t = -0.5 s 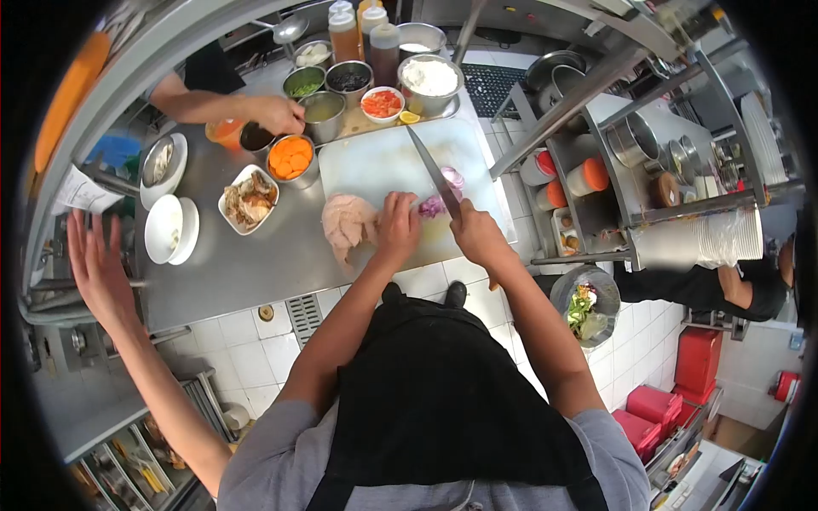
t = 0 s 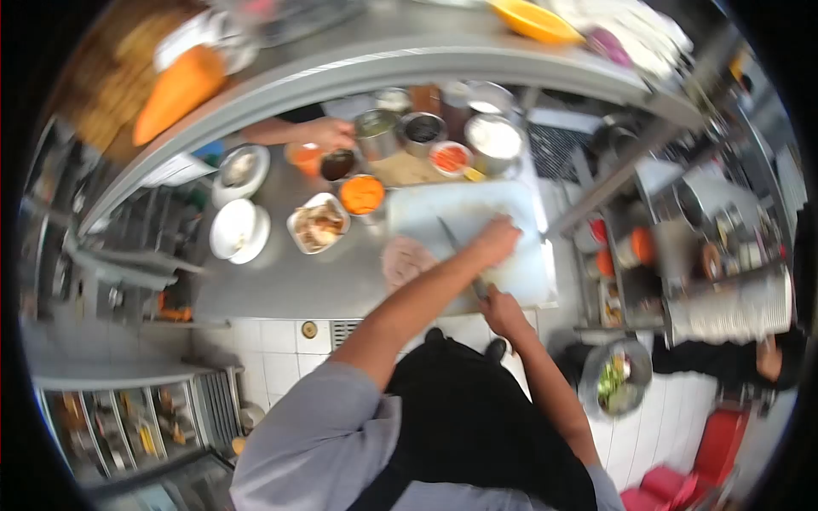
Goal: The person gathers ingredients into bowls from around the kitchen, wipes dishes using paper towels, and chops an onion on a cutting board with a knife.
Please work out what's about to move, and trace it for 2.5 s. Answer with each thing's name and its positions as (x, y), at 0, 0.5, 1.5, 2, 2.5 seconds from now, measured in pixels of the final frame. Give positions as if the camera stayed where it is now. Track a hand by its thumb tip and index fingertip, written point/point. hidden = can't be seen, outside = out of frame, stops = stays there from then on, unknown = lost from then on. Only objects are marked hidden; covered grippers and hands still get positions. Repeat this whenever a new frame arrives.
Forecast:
chef's knife with orange handle: (465, 262) (484, 248) (474, 243) stops
left hand: (508, 251)/(512, 240) (468, 251)/(454, 240) (470, 267)/(471, 259) stops
right hand: (484, 301)/(490, 294) (505, 280)/(508, 280) (491, 279)/(498, 271) (490, 274)/(496, 263) (487, 278)/(493, 265)

